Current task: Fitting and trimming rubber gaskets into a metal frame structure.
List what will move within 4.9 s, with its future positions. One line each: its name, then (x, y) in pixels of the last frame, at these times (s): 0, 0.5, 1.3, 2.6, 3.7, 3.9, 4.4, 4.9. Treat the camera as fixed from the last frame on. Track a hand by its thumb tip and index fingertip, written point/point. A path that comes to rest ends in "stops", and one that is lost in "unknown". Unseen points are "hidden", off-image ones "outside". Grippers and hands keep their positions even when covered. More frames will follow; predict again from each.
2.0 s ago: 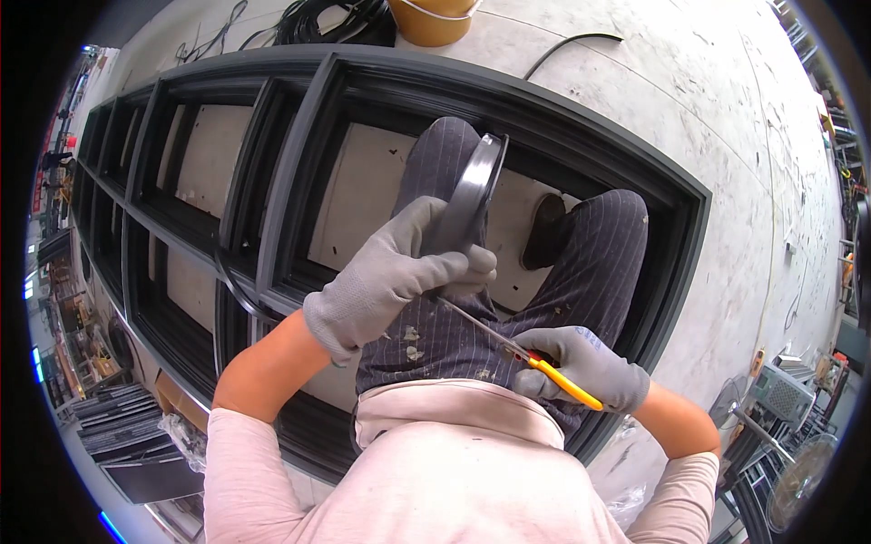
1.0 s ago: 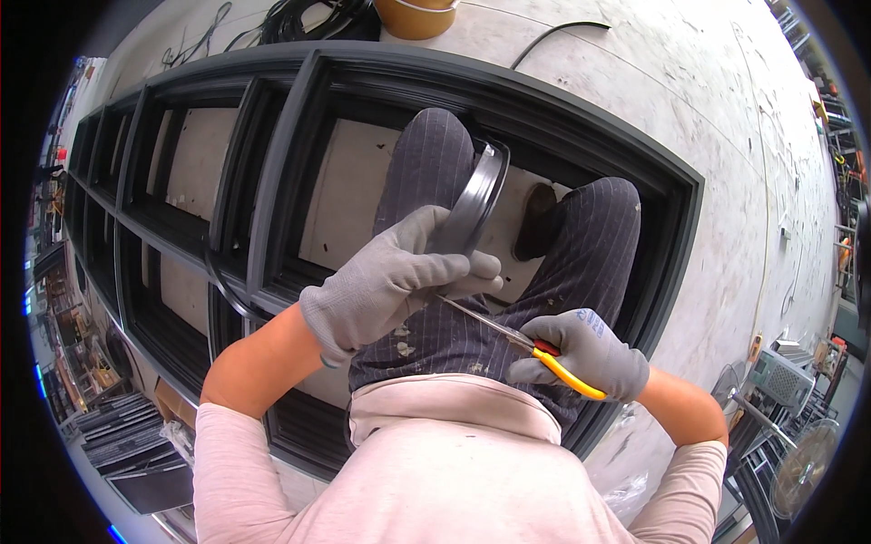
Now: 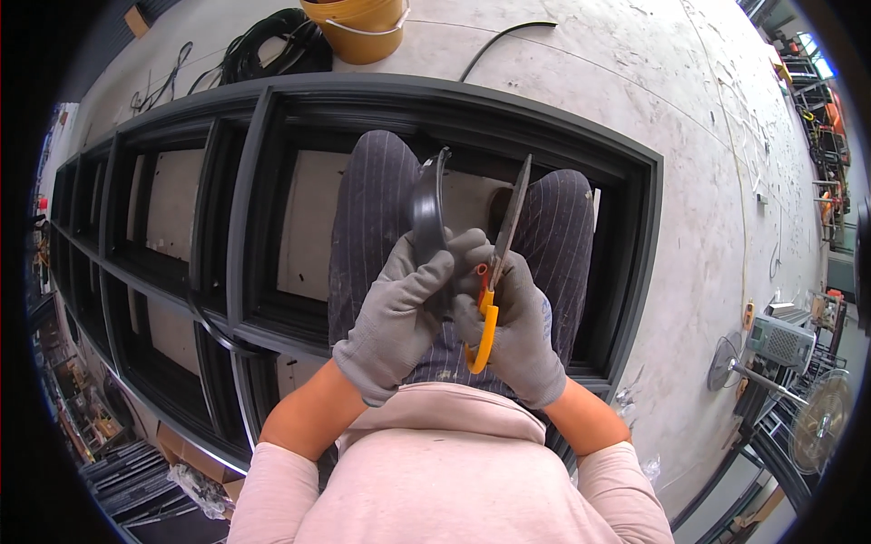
scissors with yellow and red handles: (493, 276) (592, 363) (605, 393) (611, 388) stops
black rubber gasket strip: (429, 218) (403, 192) (625, 272) (622, 236) (610, 263) (609, 264) (608, 266) (615, 282)
left hand: (437, 252)/(450, 235) (404, 226)/(419, 206) (529, 274)/(566, 261) (630, 203)/(633, 223) (626, 227)/(629, 232) (622, 219)/(627, 226) (616, 216)/(613, 226) (627, 248)/(613, 254)
right hand: (457, 307)/(469, 263) (539, 359)/(535, 315) (594, 391)/(603, 398) (614, 239)/(613, 254) (636, 190)/(653, 192) (632, 200)/(652, 200) (632, 195)/(648, 200) (627, 214)/(646, 219)

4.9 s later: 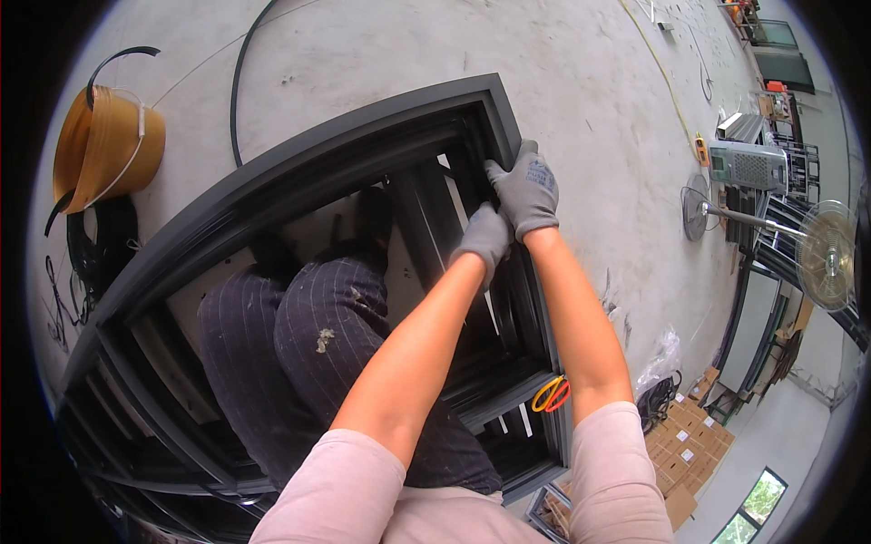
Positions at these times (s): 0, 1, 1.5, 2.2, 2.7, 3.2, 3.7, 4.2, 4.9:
scissors with yellow and red handles: (555, 390) (555, 390) (555, 390) (555, 390) (566, 378) (560, 375) (557, 374) (563, 398) (550, 430)
black rubber gasket strip: (512, 258) (522, 290) (513, 261) (515, 289) (506, 291) (502, 290) (506, 295) (508, 300) (499, 300)
left hand: (509, 204)/(498, 215) (536, 255)/(524, 240) (540, 282)/(528, 285) (527, 285)/(520, 294) (528, 338)/(529, 342) (524, 350)/(518, 339) (536, 359)/(539, 358) (539, 364)/(543, 361) (535, 360)/(539, 344)
right hand: (487, 165)/(518, 154) (506, 178)/(535, 169) (498, 158)/(528, 159) (522, 400)/(540, 390) (533, 384)/(563, 371) (528, 382)/(561, 365) (528, 381)/(561, 366) (540, 392)/(551, 383) (512, 419)/(518, 391)

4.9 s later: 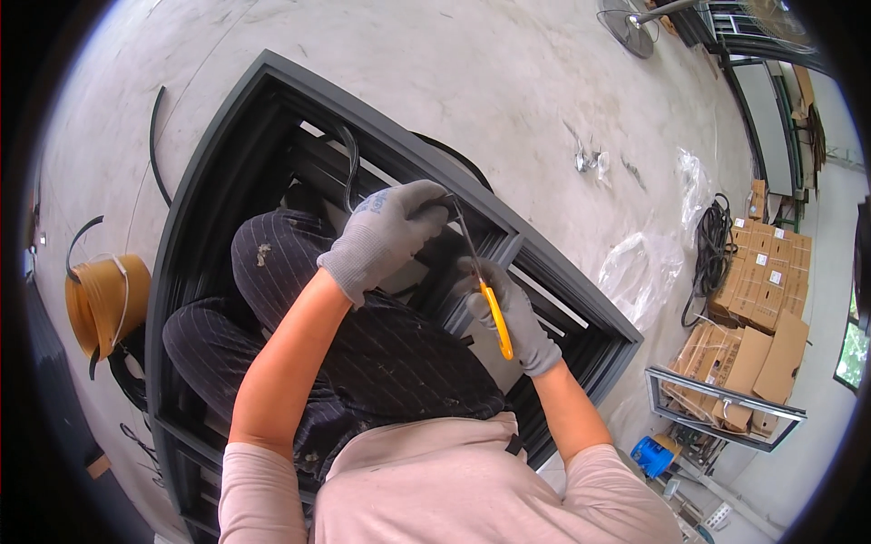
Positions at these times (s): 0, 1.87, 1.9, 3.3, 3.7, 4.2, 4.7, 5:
scissors with yellow and red handles: (482, 283) (513, 276) (514, 275) (485, 236) (485, 230) (478, 230) stops
black rubber gasket strip: (352, 184) (337, 192) (337, 193) (340, 161) stops
left hand: (435, 219)/(439, 203) (424, 240)/(429, 225) (424, 241)/(429, 226) (422, 170)/(423, 155) (423, 169)/(425, 152) stops
right hand: (467, 297)/(463, 266) (520, 302)/(524, 283) (520, 303)/(526, 283) (497, 255)/(489, 232) (493, 247)/(494, 221) (486, 251)/(480, 228) stops

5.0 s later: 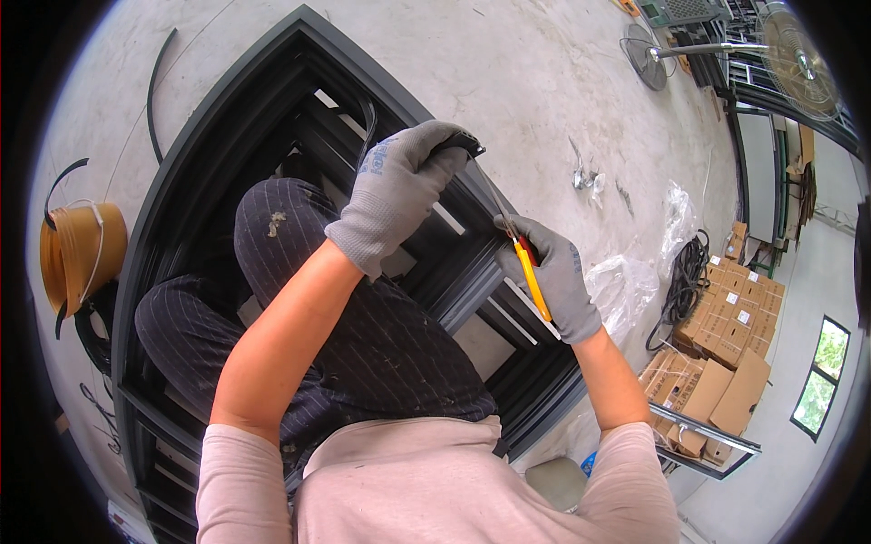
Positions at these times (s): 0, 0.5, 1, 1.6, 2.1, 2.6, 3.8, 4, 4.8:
scissors with yellow and red handles: (514, 238) (515, 239) (517, 240) (555, 199) (585, 181) (520, 258) (506, 260) (504, 259) (523, 181)
black rubber gasket strip: (370, 139) (371, 139) (370, 140) (375, 141) (375, 149) (367, 159) (374, 146) (374, 144) (416, 213)
left hand: (457, 160)/(462, 142) (457, 162)/(463, 142) (459, 162)/(466, 143) (475, 168)/(474, 167) (479, 187)/(480, 184) (480, 187)/(481, 182) (470, 167)/(473, 160) (474, 170)/(475, 166) (484, 191)/(479, 183)
right hand: (502, 257)/(502, 228) (501, 258)/(500, 230) (503, 256)/(499, 237) (524, 204)/(527, 187) (561, 193)/(573, 172) (504, 267)/(511, 247) (479, 267)/(487, 260) (479, 264)/(482, 259) (494, 201)/(498, 166)

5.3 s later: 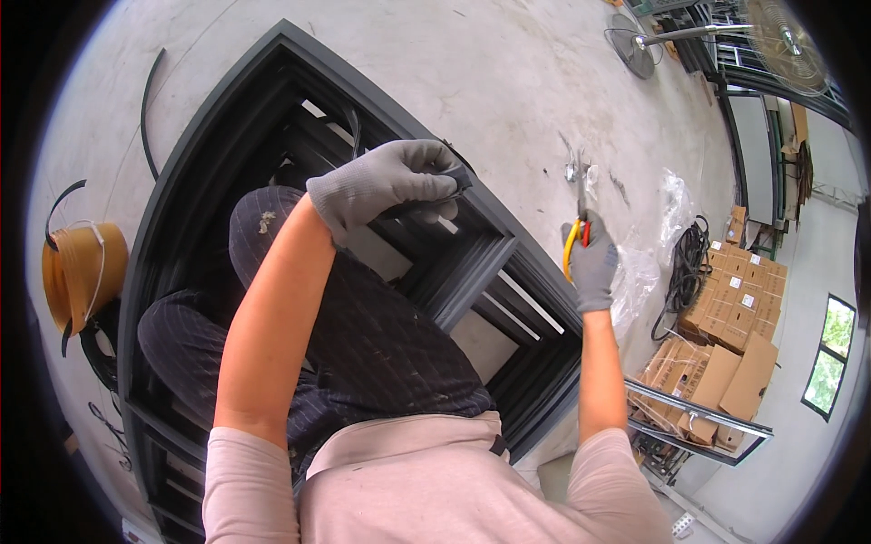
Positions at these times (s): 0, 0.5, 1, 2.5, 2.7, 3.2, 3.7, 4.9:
scissors with yellow and red handles: (581, 220) (536, 259) (539, 247) (505, 159) (528, 193) (438, 158) (432, 147) (564, 235)
black rubber gasket strip: (397, 209) (385, 219) (384, 218) (390, 181) (393, 180) (388, 166) (383, 162) (387, 182)
left hand: (458, 181)/(455, 180) (454, 199)/(451, 202) (454, 193)/(455, 198) (429, 119)/(443, 122) (432, 121)/(440, 126) (400, 114)/(413, 105) (394, 107)/(410, 103) (424, 136)/(425, 131)
right hand: (569, 228)/(579, 214) (536, 283)/(531, 262) (540, 270)/(534, 251) (503, 159)/(487, 166) (520, 188)/(505, 186) (419, 184)/(440, 150) (409, 175)/(442, 134) (554, 248)/(563, 233)

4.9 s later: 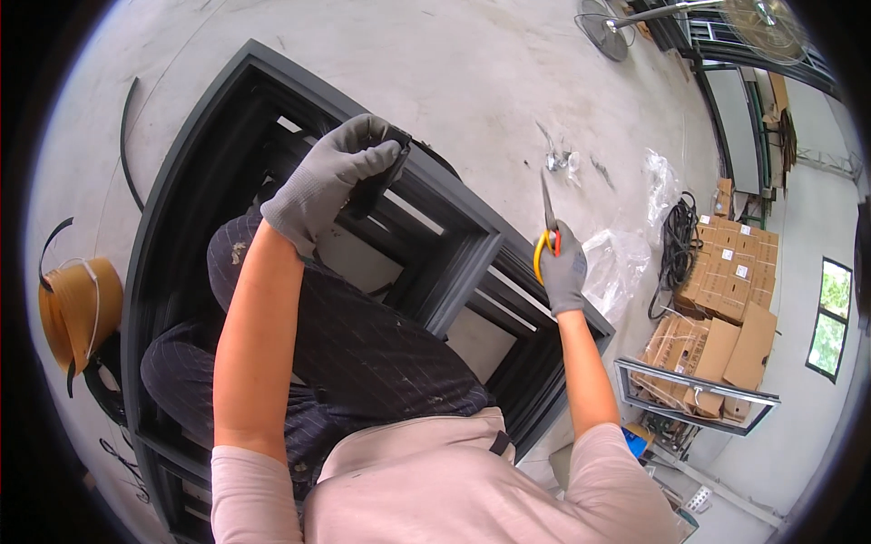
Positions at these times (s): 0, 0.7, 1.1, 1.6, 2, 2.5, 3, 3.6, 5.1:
scissors with yellow and red handles: (550, 228) (602, 334) (597, 333) (606, 340) stops
black rubber gasket strip: (367, 194) (352, 216) (375, 185) (395, 197) (391, 183) (395, 178) (405, 196) (373, 188) (390, 189)
left hand: (399, 146)/(400, 140) (370, 180)/(372, 171) (450, 215)/(458, 203) (455, 263)/(462, 248) (366, 159)/(366, 164) (390, 162)/(390, 169) (438, 209)/(438, 215) (419, 199)/(420, 206) (447, 203)/(442, 206)
right hand: (542, 241)/(551, 226) (603, 341)/(605, 340) (603, 341)/(610, 334) (457, 240)/(429, 233) (445, 235)/(443, 225) (480, 256)/(484, 244) (461, 235)/(441, 240) (445, 220)/(439, 225) (476, 241)/(495, 206)

